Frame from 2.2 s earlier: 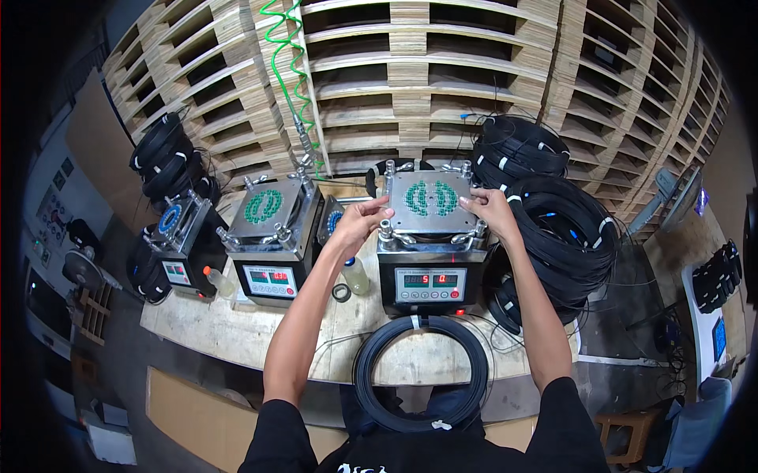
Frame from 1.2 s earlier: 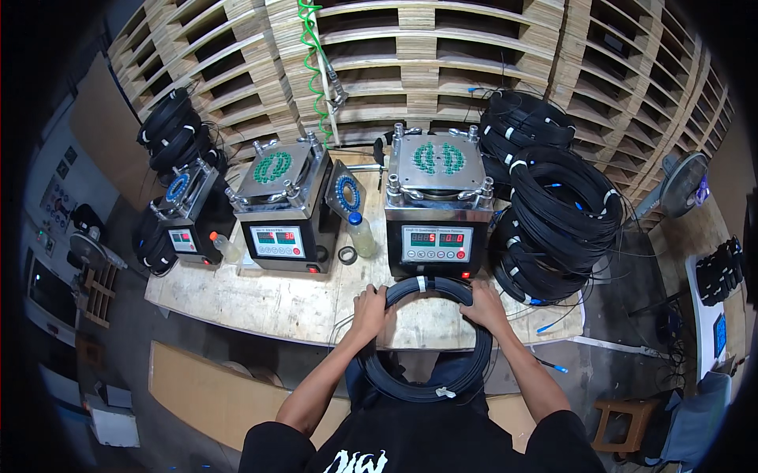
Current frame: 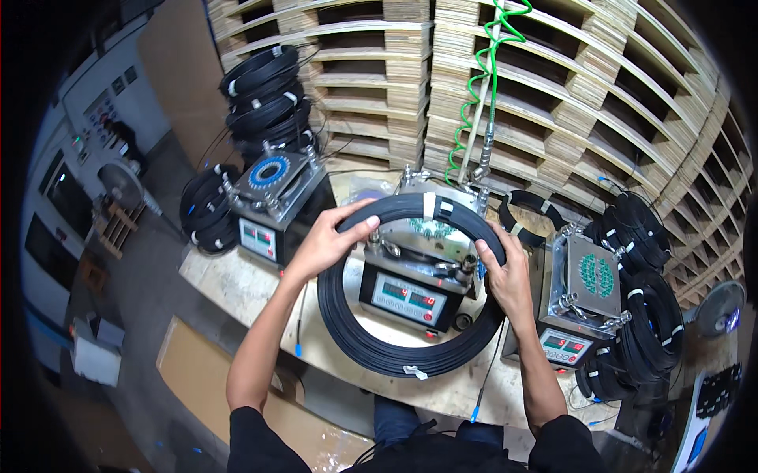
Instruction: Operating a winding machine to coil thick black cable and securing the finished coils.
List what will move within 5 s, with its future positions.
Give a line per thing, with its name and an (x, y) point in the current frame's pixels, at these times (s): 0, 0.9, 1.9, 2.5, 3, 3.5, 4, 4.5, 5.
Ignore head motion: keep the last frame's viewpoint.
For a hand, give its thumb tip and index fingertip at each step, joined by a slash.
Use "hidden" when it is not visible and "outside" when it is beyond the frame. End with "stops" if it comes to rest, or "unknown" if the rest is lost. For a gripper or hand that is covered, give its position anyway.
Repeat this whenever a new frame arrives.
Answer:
left hand: (378, 222)/(376, 206) (364, 204)/(379, 207) (320, 239)/(324, 243) (426, 145)/(431, 150) (435, 166)/(439, 164) (439, 186)/(443, 183) (433, 189)/(438, 185) stops
right hand: (477, 245)/(488, 224) (500, 258)/(501, 246) (505, 342)/(502, 351) (533, 161)/(528, 166) (452, 182)/(458, 184) (447, 198)/(458, 202) (452, 203)/(458, 204) (459, 206)/(456, 201) (461, 212)/(457, 207)

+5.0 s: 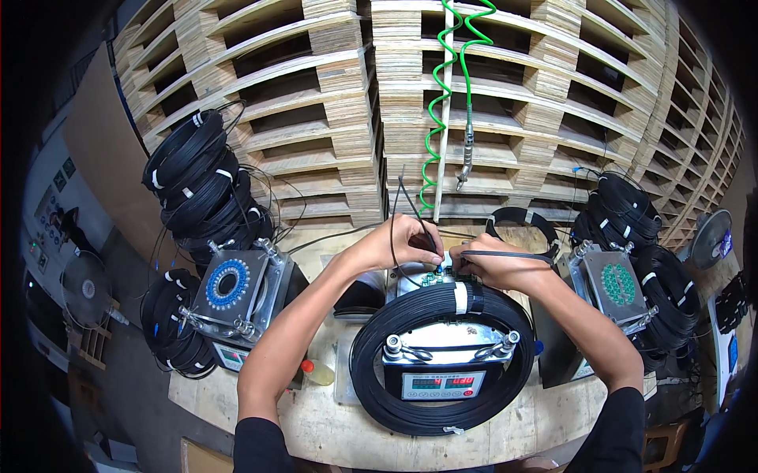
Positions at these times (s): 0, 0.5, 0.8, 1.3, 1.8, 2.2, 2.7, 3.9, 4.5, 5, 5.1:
left hand: (439, 263)/(440, 257) (441, 266)/(441, 260) (443, 271)/(446, 264) (439, 275)/(440, 262) (434, 271)/(434, 260) (388, 230)/(394, 217) (430, 228)/(425, 243) (439, 233)/(439, 244) (426, 235)/(428, 241) (398, 206)/(410, 210) (396, 215)/(399, 211)
right hand: (468, 272)/(461, 267) (466, 269)/(461, 257) (463, 273)/(456, 257) (462, 275)/(459, 254) (452, 264)/(456, 260) (551, 307)/(536, 305) (460, 230)/(458, 231) (495, 219)/(492, 221) (490, 222)/(483, 212) (486, 250)/(497, 216) (481, 255)/(494, 218)

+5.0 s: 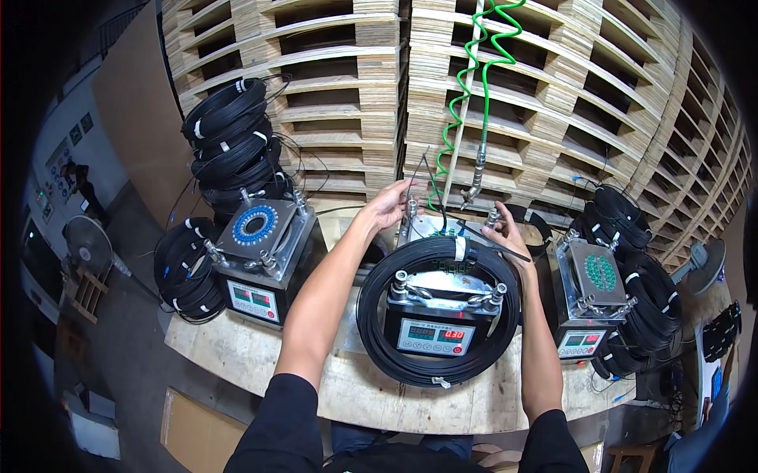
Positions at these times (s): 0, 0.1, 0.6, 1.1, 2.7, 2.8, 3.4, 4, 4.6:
left hand: (414, 183)/(423, 188) (411, 190)/(413, 188) (388, 187)/(393, 185) (396, 196)/(378, 182) (382, 299)/(378, 294) stops
right hand: (484, 229)/(497, 203) (480, 233)/(494, 205) (478, 228)/(494, 201) (482, 229)/(497, 204) (480, 318)/(488, 294) (480, 319)/(488, 294) (487, 321)/(497, 310) (511, 309)/(513, 302) (512, 306)/(511, 302)

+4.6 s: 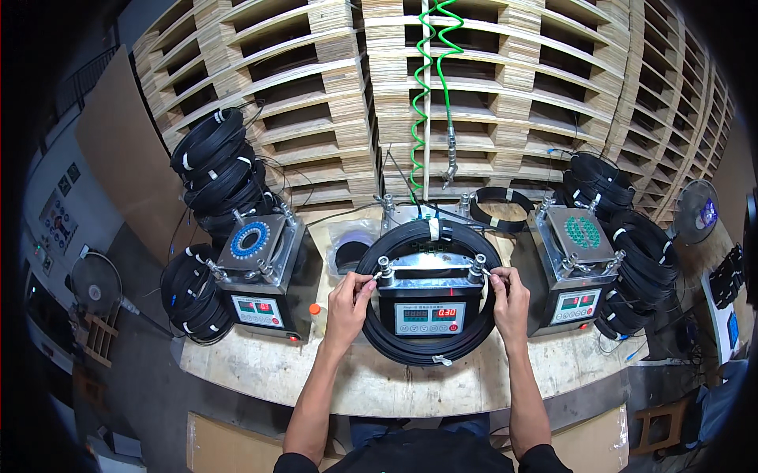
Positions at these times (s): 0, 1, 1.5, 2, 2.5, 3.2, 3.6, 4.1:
left hand: (372, 283)/(368, 282) (366, 285)/(359, 285) (380, 305)/(354, 286) (377, 309)/(354, 289) (379, 311)/(354, 290) (341, 265)/(365, 251) (356, 236)/(381, 231) (376, 188)/(381, 198)
right hand: (497, 276)/(496, 273) (489, 278)/(496, 275) (454, 328)/(504, 296) (449, 330)/(503, 298) (451, 328)/(503, 298) (514, 262)/(498, 248) (504, 230)/(482, 228) (474, 190)/(469, 198)

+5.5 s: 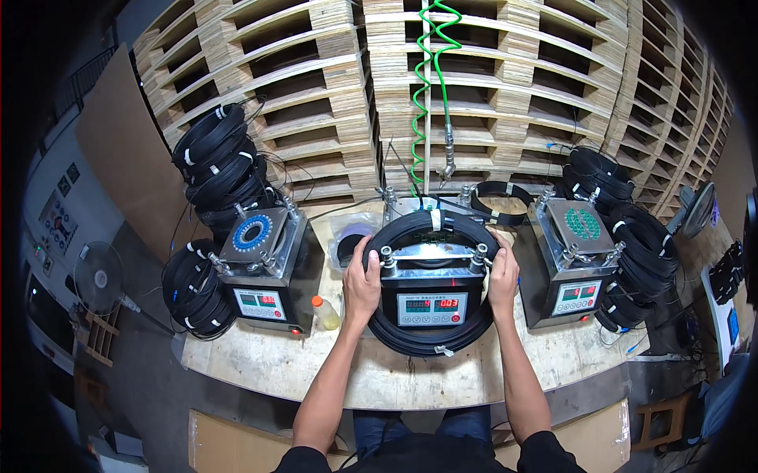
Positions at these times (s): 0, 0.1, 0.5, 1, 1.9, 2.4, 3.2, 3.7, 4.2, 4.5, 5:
left hand: (373, 251)/(369, 238) (375, 252)/(371, 240) (371, 253)/(370, 241) (374, 262)/(357, 251) (373, 260)/(360, 245) (373, 258)/(368, 247) stops
right hand: (503, 249)/(496, 233) (503, 248)/(496, 233) (500, 251)/(498, 234) (497, 260)/(503, 265) (496, 257)/(505, 251) (494, 255)/(501, 238) stops

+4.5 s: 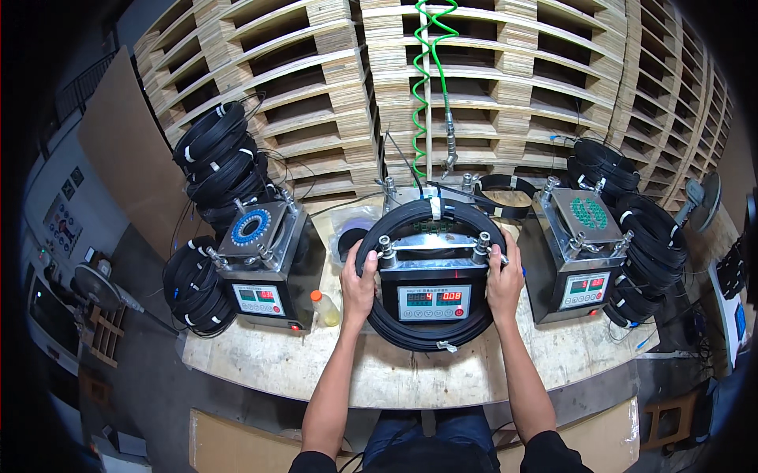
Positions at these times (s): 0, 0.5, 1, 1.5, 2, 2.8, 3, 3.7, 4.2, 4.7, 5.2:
left hand: (372, 253)/(368, 245) (372, 253)/(367, 244) (374, 253)/(368, 245) (373, 254)/(367, 244) (373, 254)/(369, 247) (363, 190)/(377, 199) (362, 183)/(374, 193) (376, 230)/(368, 211) (357, 217)/(360, 206) (375, 169)/(378, 178) (377, 172)/(378, 181)
right hand: (497, 247)/(505, 231) (496, 247)/(505, 232) (497, 247)/(505, 231) (498, 246)/(505, 230) (498, 247)/(506, 231) (503, 181)/(484, 183) (500, 178)/(482, 183) (502, 225)/(508, 206) (504, 216)/(503, 202) (482, 168)/(476, 171) (468, 171)/(470, 184)

